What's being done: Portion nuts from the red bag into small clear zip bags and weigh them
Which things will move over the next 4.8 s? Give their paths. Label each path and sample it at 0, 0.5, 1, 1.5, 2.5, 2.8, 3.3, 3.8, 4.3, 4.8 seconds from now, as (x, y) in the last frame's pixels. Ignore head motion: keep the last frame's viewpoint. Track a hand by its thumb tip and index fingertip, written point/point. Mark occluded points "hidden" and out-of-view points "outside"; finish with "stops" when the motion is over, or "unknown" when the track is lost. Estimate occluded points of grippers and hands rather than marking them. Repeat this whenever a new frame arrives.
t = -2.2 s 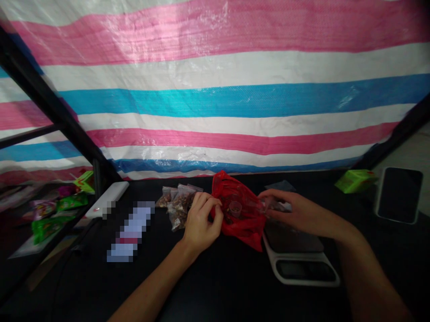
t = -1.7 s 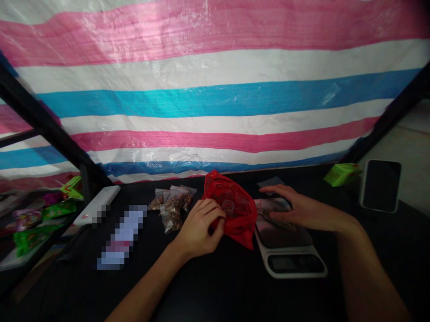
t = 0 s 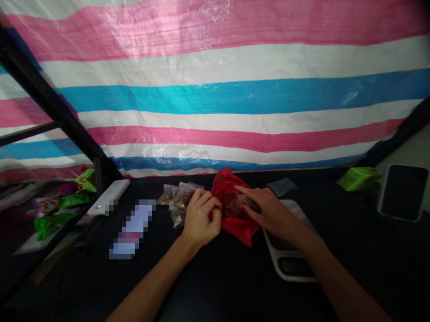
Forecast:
red plastic bag: (234, 207) (234, 208) (234, 208) (241, 207) (245, 207) (244, 208) (240, 212) stops
small clear zip bag of nuts: (245, 202) (243, 203) (251, 201) (278, 206) (278, 205) (276, 205) (266, 186) (229, 198) (230, 205) (228, 208)
left hand: (214, 206)/(220, 213) (215, 206)/(221, 213) (216, 206)/(222, 213) (218, 210)/(224, 215) (224, 218)/(231, 222) (225, 218)/(231, 222) (232, 218)/(234, 198) (226, 206)/(229, 194) (224, 202)/(225, 198) (223, 199)/(225, 205)
right hand: (245, 206)/(233, 188) (242, 207)/(232, 183) (248, 205)/(238, 184) (274, 210)/(266, 188) (275, 217)/(265, 191) (274, 217)/(265, 192) (259, 186)/(260, 166) (234, 200)/(234, 179) (234, 198)/(233, 184) (236, 197)/(239, 187)

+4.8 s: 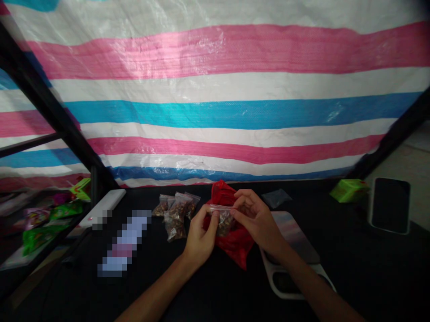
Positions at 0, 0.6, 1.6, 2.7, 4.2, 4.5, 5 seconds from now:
red plastic bag: (231, 228) (231, 228) (231, 228) (231, 228) (231, 228) (227, 218) (229, 223)
small clear zip bag of nuts: (222, 220) (221, 220) (227, 222) (196, 213) hidden (192, 216) (192, 216)
small clear zip bag: (276, 198) (276, 198) (276, 198) (272, 197) (199, 206) (213, 224) (216, 226)
left hand: (218, 211)/(220, 217) (216, 214)/(221, 217) (219, 217)/(223, 217) (198, 206)/(204, 205) (201, 207)/(203, 210) (216, 227)/(214, 224) (219, 238)/(221, 226)
right hand: (230, 209)/(233, 198) (230, 210)/(232, 199) (227, 214)/(228, 205) (271, 197)/(268, 190) (231, 226)/(226, 214) (232, 229)/(221, 217) (237, 222)/(225, 216)

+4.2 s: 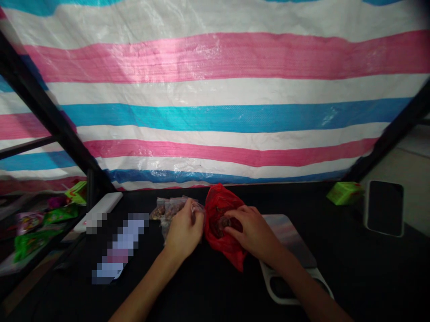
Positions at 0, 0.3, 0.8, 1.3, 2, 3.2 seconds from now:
red plastic bag: (224, 224) (223, 222) (226, 227) (229, 221) (235, 223) (237, 220)
small clear zip bag: (196, 210) (211, 228) (214, 230) (200, 216) (206, 221) (203, 217)
small clear plastic cup: (226, 223) (225, 227) (228, 222) (231, 227) (233, 223) (235, 219)
left hand: (199, 210)/(200, 213) (214, 231)/(212, 227) (217, 242)/(219, 229) (215, 226)/(210, 211) (220, 231)/(216, 218) (216, 225)/(214, 213)
right hand: (229, 229)/(224, 217) (230, 232)/(219, 220) (235, 225)/(223, 219) (232, 236)/(227, 223) (235, 228)/(228, 217) (243, 226)/(232, 215)

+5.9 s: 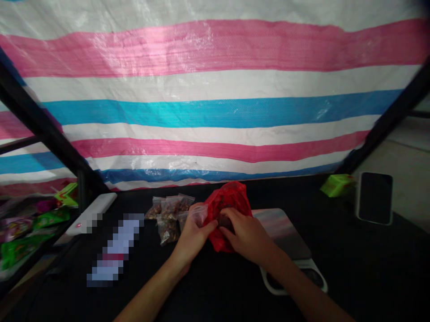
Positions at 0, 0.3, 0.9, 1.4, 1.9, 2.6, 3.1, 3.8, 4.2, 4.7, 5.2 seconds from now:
red plastic bag: (226, 213) (223, 214) (226, 214) (225, 215) (224, 215) (226, 214) (225, 213) (225, 208) (225, 208) (221, 210) (215, 208)
small clear zip bag: (199, 214) (195, 213) (197, 213) (195, 213) (193, 214) (200, 217) (197, 216) (238, 259) (213, 226) (201, 219) (196, 214)
small clear plastic cup: (224, 221) (225, 219) (226, 218) (225, 222) (224, 225) (231, 218) (233, 216) (233, 217) (229, 222) (230, 212) (221, 212)
left hand: (216, 220)/(209, 205) (211, 222)/(201, 203) (212, 216)/(209, 206) (215, 215)/(214, 206) (212, 216)/(214, 206) (215, 218)/(211, 210) (218, 222)/(214, 207) (230, 262)/(233, 255) (220, 227)/(219, 227) (209, 222)/(205, 223) (203, 214)/(199, 214)
right hand: (224, 228)/(220, 218) (225, 226)/(220, 215) (225, 226)/(221, 215) (223, 230)/(221, 219) (223, 231)/(220, 221) (237, 223)/(227, 213) (234, 221)/(231, 212) (234, 220)/(236, 213) (228, 225)/(227, 218) (239, 213)/(227, 207) (228, 211)/(217, 207)

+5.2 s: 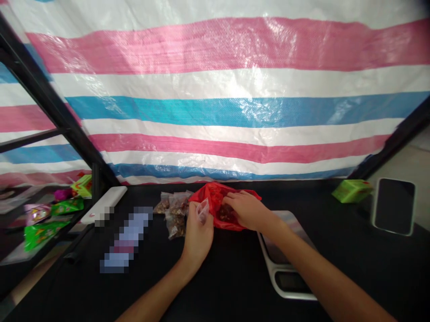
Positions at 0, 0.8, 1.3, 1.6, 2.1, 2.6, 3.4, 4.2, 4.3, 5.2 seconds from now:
red plastic bag: (222, 206) (223, 209) (227, 210) (230, 209) (226, 203) (226, 203) (226, 203) (226, 203) (226, 203) (233, 221)
small clear zip bag: (203, 211) (205, 213) (204, 210) (203, 210) (209, 212) (209, 213) (217, 222) (218, 228) (214, 222) (207, 219)
small clear plastic cup: (227, 211) (229, 211) (227, 216) (230, 215) (232, 208) (229, 202) (223, 218) (225, 213) (223, 215) (232, 224)
left hand: (210, 212)/(206, 211) (216, 222)/(206, 213) (215, 218)/(210, 208) (216, 217)/(210, 208) (212, 211)/(211, 197) (208, 214)/(210, 202) (222, 225)/(226, 211) (223, 225)/(217, 222) (219, 227)/(216, 218) (218, 226)/(211, 213)
right hand: (234, 211)/(223, 206) (240, 211)/(227, 208) (231, 222)/(223, 213) (232, 222)/(225, 211) (231, 212)/(228, 200) (234, 209)/(229, 196) (227, 224)/(214, 211) (233, 218)/(225, 210) (232, 219)/(224, 210) (239, 232)/(230, 221)

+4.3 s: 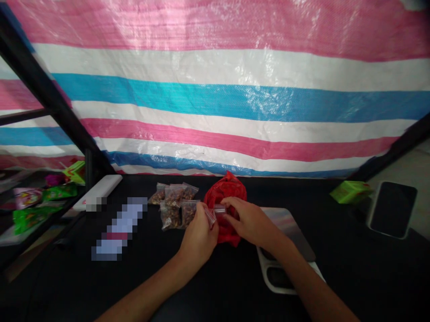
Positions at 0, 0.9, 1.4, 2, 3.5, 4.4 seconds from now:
red plastic bag: (225, 205) (228, 221) (231, 219) (228, 217) (227, 215) (225, 215)
small clear zip bag: (210, 216) (202, 213) (204, 210) (199, 207) stops
small clear plastic cup: (220, 209) (228, 219) (227, 215) (231, 208) (226, 213) (224, 215)
left hand: (215, 221)/(212, 212) (214, 220)/(207, 207) (212, 223)/(208, 207) (214, 222)/(204, 202) stops
right hand: (228, 214)/(220, 205) (234, 227)/(226, 216) (230, 224)/(225, 214) (239, 216)/(234, 207) (232, 223)/(226, 215) (228, 225)/(223, 214)

